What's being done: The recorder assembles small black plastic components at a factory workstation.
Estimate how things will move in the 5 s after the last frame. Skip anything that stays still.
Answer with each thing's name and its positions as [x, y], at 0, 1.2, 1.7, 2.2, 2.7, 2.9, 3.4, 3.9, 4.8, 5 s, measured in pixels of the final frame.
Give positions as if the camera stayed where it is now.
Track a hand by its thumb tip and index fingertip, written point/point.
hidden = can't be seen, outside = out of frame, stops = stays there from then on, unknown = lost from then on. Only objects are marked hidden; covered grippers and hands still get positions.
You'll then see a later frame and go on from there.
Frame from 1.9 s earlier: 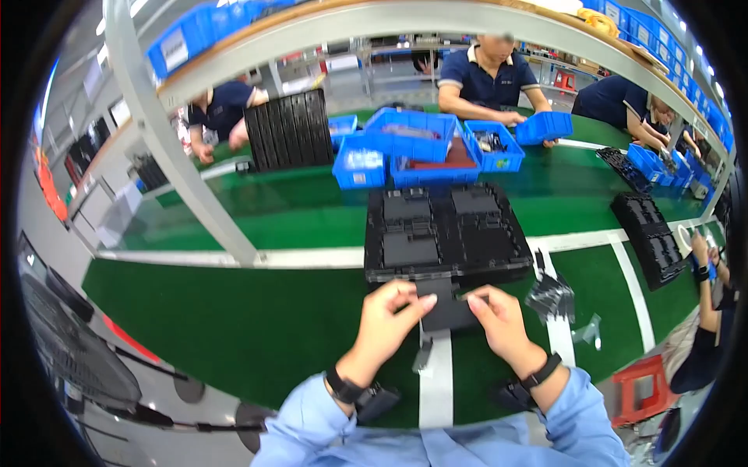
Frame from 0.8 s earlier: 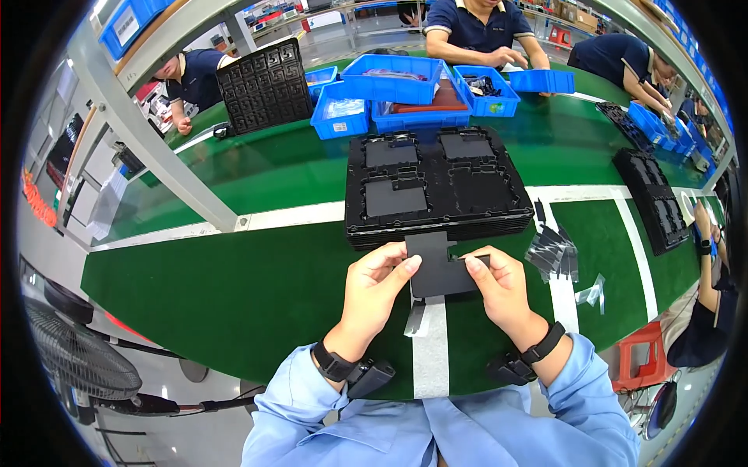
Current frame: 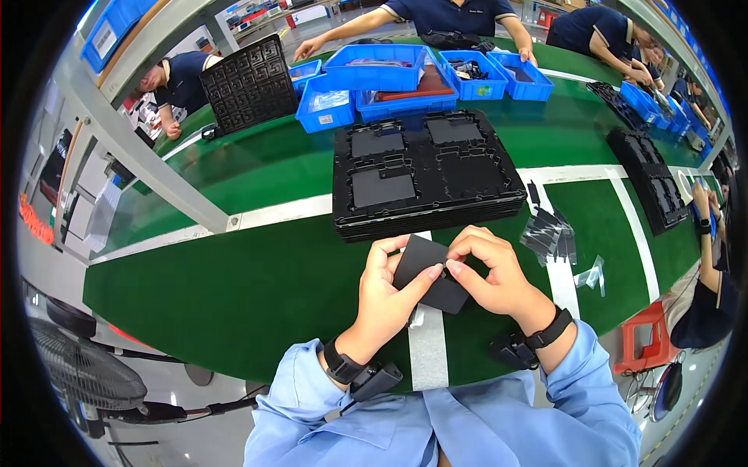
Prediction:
black L-shaped flat battery: [429, 276] [442, 298] [445, 300] [450, 281] [453, 236] [459, 236] [435, 257] [438, 266] [438, 265] [472, 290]
left hand: [435, 268]/[413, 240] [439, 284]/[425, 261] [444, 284]/[431, 263] [448, 271]/[427, 250] [450, 308]/[437, 217] [438, 263]/[454, 244] [423, 248]/[434, 249] [435, 259]/[448, 219] [459, 320]/[458, 233] [444, 318]/[416, 200]
right hand: [451, 265]/[455, 264] [457, 281]/[459, 284] [459, 283]/[461, 284] [452, 256]/[451, 241] [457, 245]/[454, 226] [456, 249]/[455, 215] [451, 259]/[448, 258] [453, 261]/[447, 263] [456, 245]/[445, 250] [462, 263]/[451, 293]

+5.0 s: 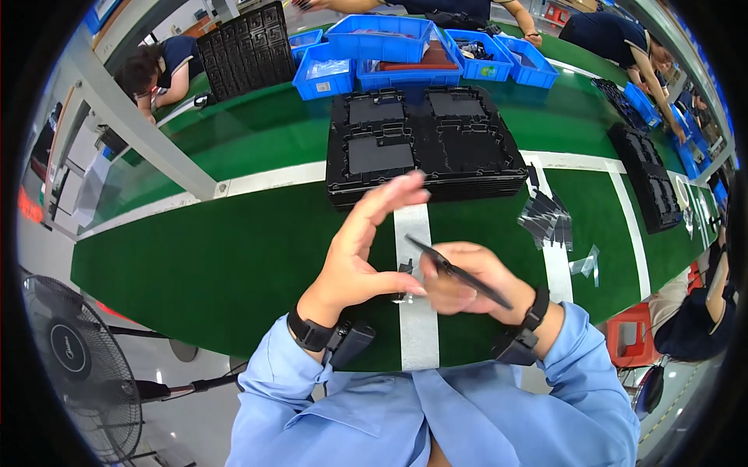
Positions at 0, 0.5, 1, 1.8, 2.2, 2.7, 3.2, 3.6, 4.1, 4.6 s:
black L-shaped flat battery: [458, 273] [431, 241] [483, 173] [473, 155] [469, 146] stops
small black adhesive strip: [404, 278] [404, 278] [404, 278] [404, 278] [404, 278] [404, 278] [404, 278] [404, 278] [404, 278] [409, 256]
left hand: [427, 301]/[404, 175] [416, 243]/[416, 205] [393, 205]/[359, 200] [365, 170]/[354, 177] [353, 177]/[344, 182] [348, 174]/[339, 181] [349, 173]/[341, 180] [350, 173]/[342, 179] [400, 224]/[385, 212] [422, 274]/[430, 238]
right hand: [449, 244]/[435, 275] [461, 230]/[458, 232] [517, 168]/[508, 170] [543, 312]/[529, 280] [368, 421]/[364, 407] [376, 426]/[370, 414] [383, 428]/[375, 417] [389, 432]/[379, 421] [412, 429]/[399, 418] [526, 155]/[505, 151]

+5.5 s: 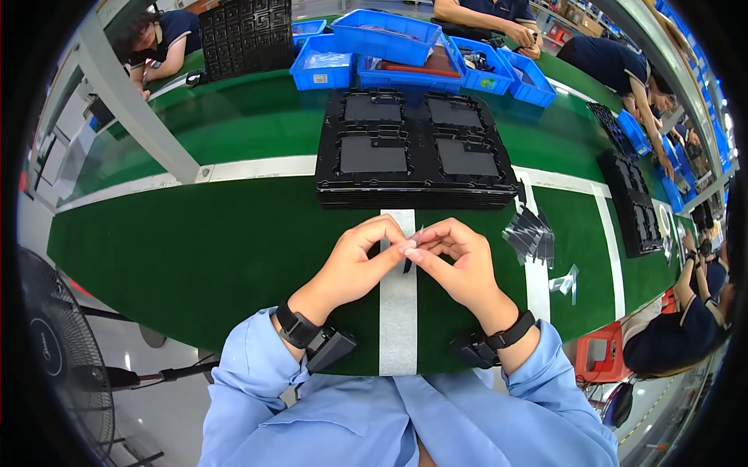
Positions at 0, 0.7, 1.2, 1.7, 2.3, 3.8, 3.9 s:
black L-shaped flat battery: [453, 113] [453, 113] [453, 113] [453, 113] [458, 110] [409, 266] [410, 266]
small black adhesive strip: [409, 255] [410, 250] [406, 243] [397, 265] stops
clear backing film strip: hidden [423, 246] [558, 258] hidden hidden hidden hidden
left hand: [408, 247]/[403, 252] [402, 242]/[394, 248] [392, 229]/[391, 237] [390, 247]/[378, 230] [396, 250]/[383, 231] [378, 224]/[415, 229] [377, 223]/[415, 229]
right hand: [411, 251]/[421, 243] [427, 240]/[427, 243] [570, 257]/[573, 260] [510, 148]/[510, 143] [481, 121]/[478, 110] [448, 260]/[438, 259] [449, 260]/[439, 258]

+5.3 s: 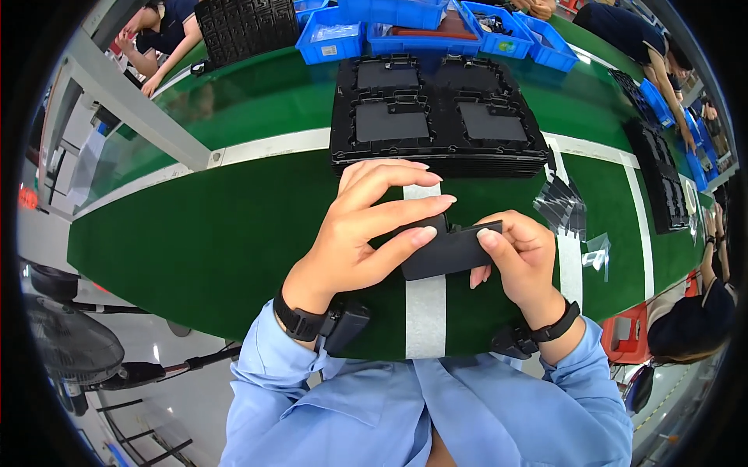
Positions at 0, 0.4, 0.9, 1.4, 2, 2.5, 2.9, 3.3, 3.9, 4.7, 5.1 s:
black L-shaped flat battery: [442, 250] [433, 253] [442, 239] [445, 234] [473, 222] [457, 254] [458, 256] [458, 255] stops
left hand: [423, 231]/[440, 201] [417, 219]/[427, 220] [410, 218]/[415, 201] [421, 234]/[410, 149] [409, 238]/[401, 219] [411, 262]/[422, 226] [409, 264]/[421, 226] unknown
right hand: [477, 235]/[469, 234] [464, 244]/[460, 239] [484, 225]/[477, 225] [525, 228]/[483, 218] [485, 272]/[472, 192] [468, 303]/[453, 251] [469, 303]/[453, 251] [470, 303]/[452, 250] [469, 302]/[449, 247] [454, 263]/[454, 249] [590, 264]/[597, 260]

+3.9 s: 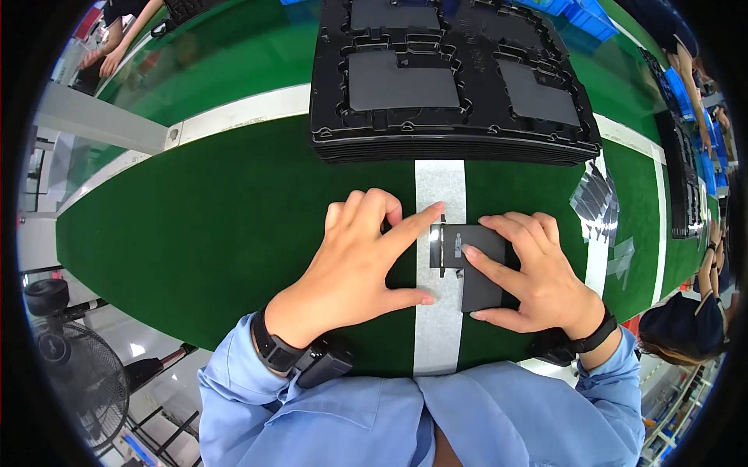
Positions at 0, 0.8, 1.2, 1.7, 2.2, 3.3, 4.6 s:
black L-shaped flat battery: [478, 259] [482, 259] [484, 258] [482, 260] [489, 248] [470, 265] [491, 246]
small black adhesive strip: [437, 245] [441, 244] [441, 244] [439, 245] [448, 234] hidden hidden
left hand: [423, 291]/[441, 222] [441, 255]/[431, 249] [428, 223]/[425, 216] [438, 149]/[450, 164] [391, 134]/[401, 134] [410, 195]/[508, 195] [472, 242]/[478, 185]
right hand: [487, 312]/[471, 252] [477, 276]/[479, 260] [610, 266]/[617, 262] [473, 302]/[477, 220] [498, 255]/[494, 229] [500, 258]/[491, 244] [524, 240]/[517, 225]

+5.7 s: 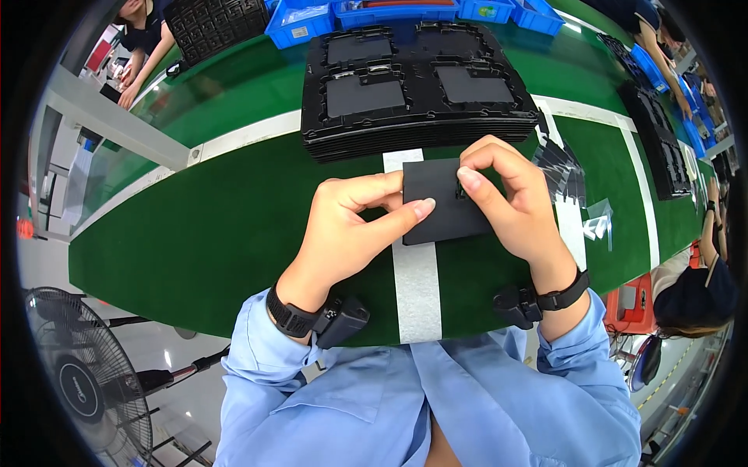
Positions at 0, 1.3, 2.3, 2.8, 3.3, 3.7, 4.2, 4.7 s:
black L-shaped flat battery: [442, 204] [451, 216] [437, 199] [426, 192] [404, 195] [424, 213] [436, 244] [437, 247]
left hand: [423, 208]/[428, 183] [435, 218]/[435, 199] [418, 202]/[418, 181] [406, 195]/[403, 163] [414, 186]/[391, 138] [433, 207]/[414, 165] [441, 219]/[433, 192] [440, 225]/[434, 198]
right hand: [461, 177]/[465, 178] [465, 177]/[483, 187] [481, 144]/[492, 144] [473, 179]/[477, 171] [445, 206]/[452, 198] [459, 197]/[465, 196] [459, 211]/[462, 212] [457, 214]/[462, 217]

